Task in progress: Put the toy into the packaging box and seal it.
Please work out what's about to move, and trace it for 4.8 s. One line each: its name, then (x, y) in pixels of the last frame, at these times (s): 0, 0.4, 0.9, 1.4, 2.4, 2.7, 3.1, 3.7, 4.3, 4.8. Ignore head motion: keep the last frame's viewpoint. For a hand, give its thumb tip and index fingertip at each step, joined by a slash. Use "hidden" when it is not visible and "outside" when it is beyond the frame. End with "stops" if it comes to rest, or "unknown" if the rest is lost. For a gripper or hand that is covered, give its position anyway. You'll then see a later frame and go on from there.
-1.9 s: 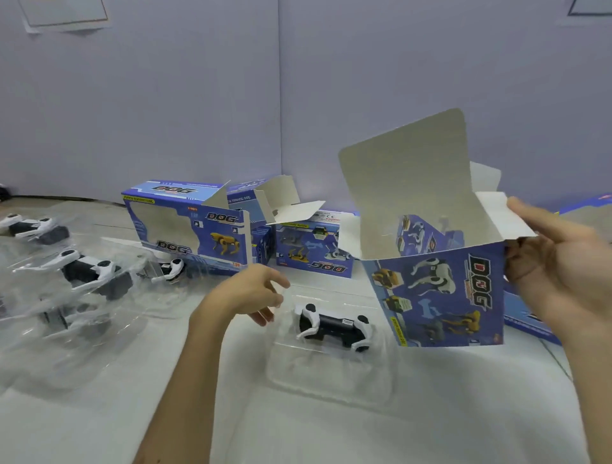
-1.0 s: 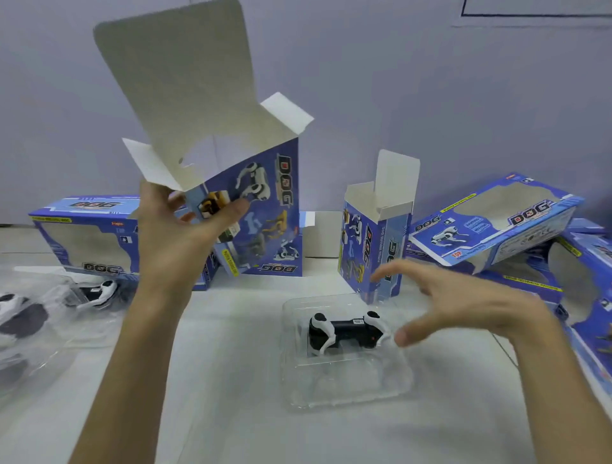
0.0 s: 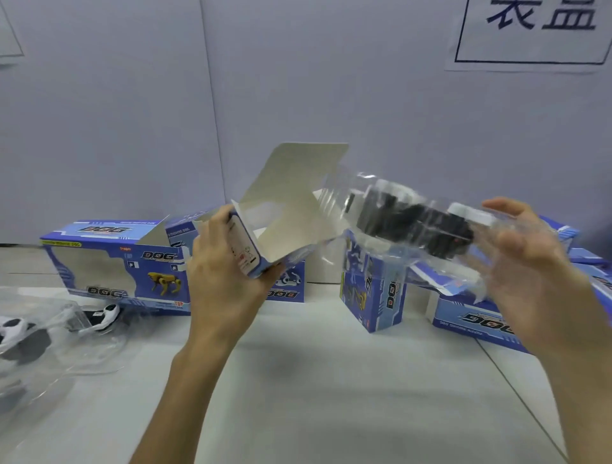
blue DOG toy box: (263, 239) (263, 262) (331, 273) (382, 351) (393, 366) (395, 365) (403, 364) (408, 361) (407, 357) (412, 363)
toy robot dog in clear plastic tray: (413, 225) (393, 254) (355, 238) (373, 302) (388, 307) (394, 310) (402, 307) (392, 296) (402, 295) (402, 303)
left hand: (291, 262)/(240, 208) (304, 280)/(288, 220) (347, 285)/(304, 228) (377, 350)/(354, 304) (366, 303)/(370, 272) (384, 297)/(381, 286) (417, 323)/(394, 285) (434, 341)/(415, 284) (442, 340)/(429, 283) (434, 345)/(434, 297)
right hand: (489, 241)/(481, 209) (401, 255)/(430, 216) (484, 190)/(473, 183) (509, 211)/(495, 207) (388, 294)/(364, 310) (408, 288)/(398, 260) (418, 308)/(433, 252) (435, 290)/(419, 264) (427, 284)/(415, 232) (402, 244)/(396, 222)

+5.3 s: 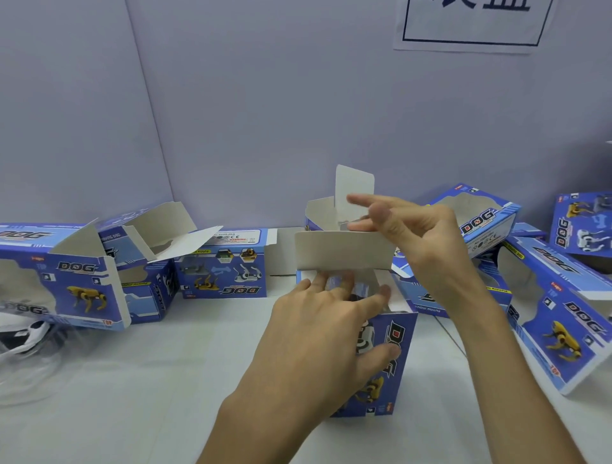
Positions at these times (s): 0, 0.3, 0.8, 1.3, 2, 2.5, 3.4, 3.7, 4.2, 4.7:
blue DOG toy box: (368, 349) (368, 351) (369, 350) (372, 351) (367, 352) (365, 348) (365, 348) (355, 356) (361, 350) (364, 349)
toy robot dog in clear plastic tray: (352, 286) (355, 291) (358, 293) (358, 298) (358, 297) hidden hidden hidden hidden hidden
left hand: (400, 340)/(390, 284) (405, 333)/(399, 265) (404, 334)/(397, 270) (416, 334)/(411, 269) (395, 334)/(399, 277) (390, 338)/(388, 286) (410, 383)/(402, 309) (357, 324)/(366, 271) (362, 312)/(366, 305) (367, 319)/(378, 310)
right hand: (364, 210)/(349, 218) (388, 189)/(355, 219) (367, 224)/(364, 221) (340, 241)/(348, 241) (343, 243)/(332, 250) (357, 281)/(328, 270) (351, 294)/(328, 289) (368, 292)/(327, 296) (389, 286)/(368, 276) (418, 308)/(379, 287)

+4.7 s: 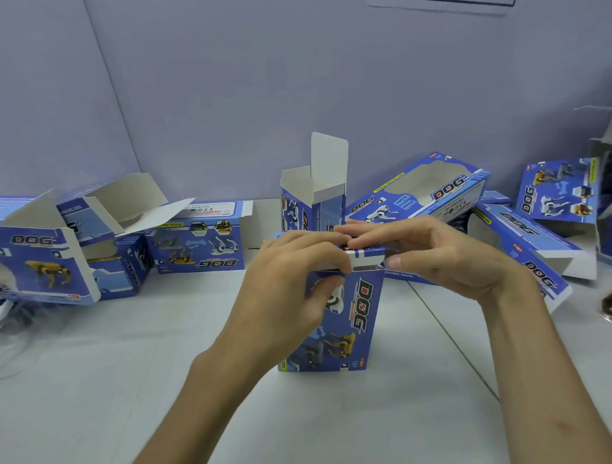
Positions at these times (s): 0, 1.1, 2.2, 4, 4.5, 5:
blue DOG toy box: (333, 308) (338, 311) (327, 310) (315, 243) hidden hidden
left hand: (336, 281)/(346, 270) (341, 273)/(356, 245) (305, 271)/(311, 253) (343, 284)/(366, 207) unknown
right hand: (385, 268)/(348, 250) (370, 245)/(359, 243) (355, 247)/(351, 246) (377, 192)/(333, 247) unknown

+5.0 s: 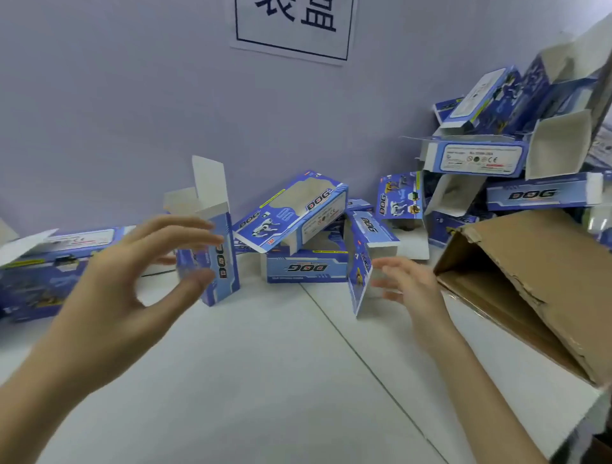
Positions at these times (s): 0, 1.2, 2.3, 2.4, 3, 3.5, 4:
blue DOG toy box: (206, 251) (133, 325) (135, 307) (137, 307) (142, 306) (127, 304) (171, 254)
left hand: (212, 268)/(224, 233) (46, 230)/(38, 236) (37, 275)/(45, 274) (46, 289)/(54, 284) outside outside (14, 412)/(19, 405)
right hand: (387, 269)/(373, 263) (165, 250)/(139, 240) (184, 240)/(178, 250) (183, 252)/(179, 256) (170, 238)/(172, 240) (163, 235)/(159, 237) (213, 196)/(213, 199)

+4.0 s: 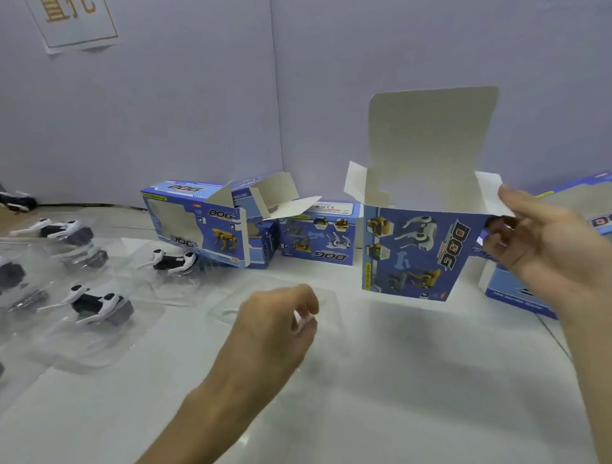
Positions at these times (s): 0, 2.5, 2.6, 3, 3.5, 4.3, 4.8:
blue DOG toy box: (421, 239) (327, 187) (330, 194) (354, 217) (425, 254) (454, 304) (459, 304)
toy robot dog in clear plastic tray: (287, 323) hidden (485, 207) (447, 216) (427, 206) (435, 253) (445, 252)
left hand: (310, 319)/(315, 317) (350, 222)/(319, 162) (346, 227)/(328, 167) (371, 248)/(369, 187) (420, 265)/(385, 231) (436, 315)/(414, 269) (445, 287)/(433, 234)

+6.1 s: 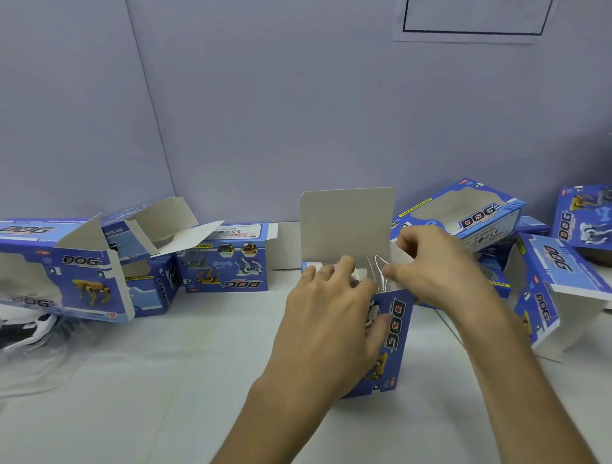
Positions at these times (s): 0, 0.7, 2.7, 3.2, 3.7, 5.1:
blue DOG toy box: (363, 333) (363, 330) (376, 328) (374, 332) (377, 332) (385, 349)
toy robot dog in clear plastic tray: (368, 275) (357, 270) hidden hidden (355, 289) (382, 291)
left hand: (384, 310)/(369, 294) (387, 307)/(373, 275) (408, 343)/(387, 311) unknown
right hand: (382, 266)/(404, 264) (384, 238)/(384, 262) (333, 278)/(308, 282) (322, 280)/(330, 282) (324, 246)/(325, 253) (389, 213)/(383, 214)

